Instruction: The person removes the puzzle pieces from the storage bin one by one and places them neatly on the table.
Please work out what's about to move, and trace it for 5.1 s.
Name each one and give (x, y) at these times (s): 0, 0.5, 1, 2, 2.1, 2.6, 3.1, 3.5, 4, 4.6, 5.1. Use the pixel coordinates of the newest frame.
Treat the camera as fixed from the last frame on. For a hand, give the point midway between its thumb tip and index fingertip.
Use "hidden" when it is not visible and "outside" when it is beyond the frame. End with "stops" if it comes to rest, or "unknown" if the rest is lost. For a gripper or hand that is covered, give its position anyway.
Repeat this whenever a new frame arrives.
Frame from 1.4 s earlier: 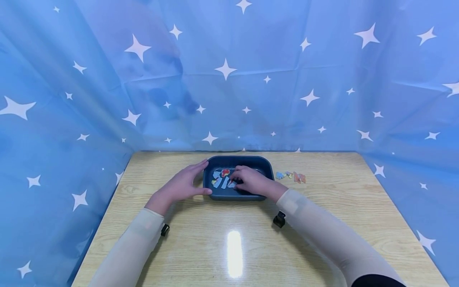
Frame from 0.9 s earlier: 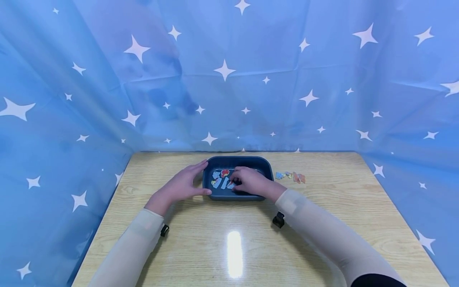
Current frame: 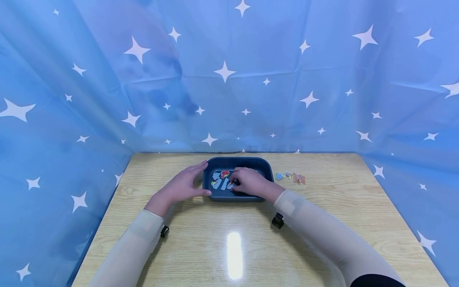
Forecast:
small light blue puzzle piece: (230, 186) (234, 184) (241, 181) (261, 177) (263, 177) (281, 173) (294, 174) (303, 175) (309, 178) stops
right hand: (236, 188) (239, 185) (245, 181) (265, 177) (268, 176) (285, 173) (299, 174) (308, 176) (314, 178) stops

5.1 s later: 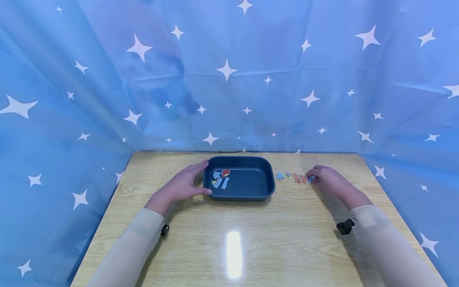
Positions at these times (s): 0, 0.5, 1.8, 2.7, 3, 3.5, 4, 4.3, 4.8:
right hand: (315, 181) (315, 181) (279, 170) (235, 181) (230, 184) stops

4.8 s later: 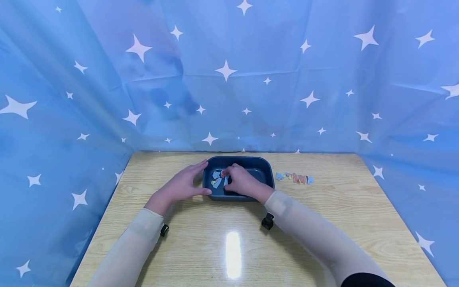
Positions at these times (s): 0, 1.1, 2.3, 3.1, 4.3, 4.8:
long light blue puzzle piece: (226, 182) (239, 175) (272, 170) (299, 173) (317, 178) (318, 180)
right hand: (229, 183) (243, 173) (275, 169) (302, 172) (321, 177) (322, 179)

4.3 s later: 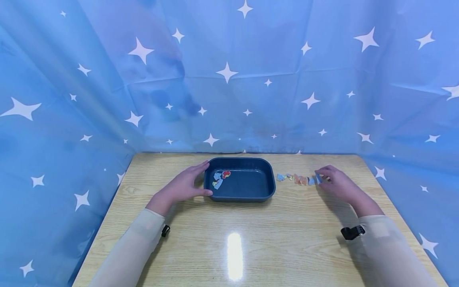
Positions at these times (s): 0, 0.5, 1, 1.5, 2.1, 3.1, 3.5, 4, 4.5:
right hand: (322, 178) (323, 180) (321, 181) (321, 181) (315, 174) (261, 170) (246, 172) (234, 176) (229, 176)

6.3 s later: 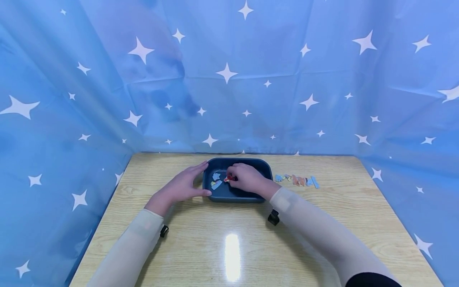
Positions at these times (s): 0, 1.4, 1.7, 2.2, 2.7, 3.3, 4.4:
red puzzle piece: (229, 179) (251, 173) (258, 172) (270, 171) (289, 170) (314, 172) (325, 181)
right hand: (233, 181) (255, 175) (263, 174) (275, 173) (293, 171) (316, 173) (329, 182)

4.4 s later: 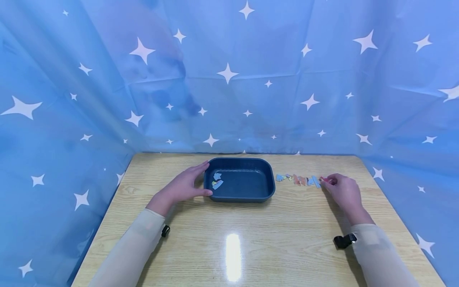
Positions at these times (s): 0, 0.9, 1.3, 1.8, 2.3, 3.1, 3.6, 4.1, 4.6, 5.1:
right hand: (330, 182) (329, 184) (330, 184) (319, 173) (286, 167) (238, 178) (226, 182) (223, 185) stops

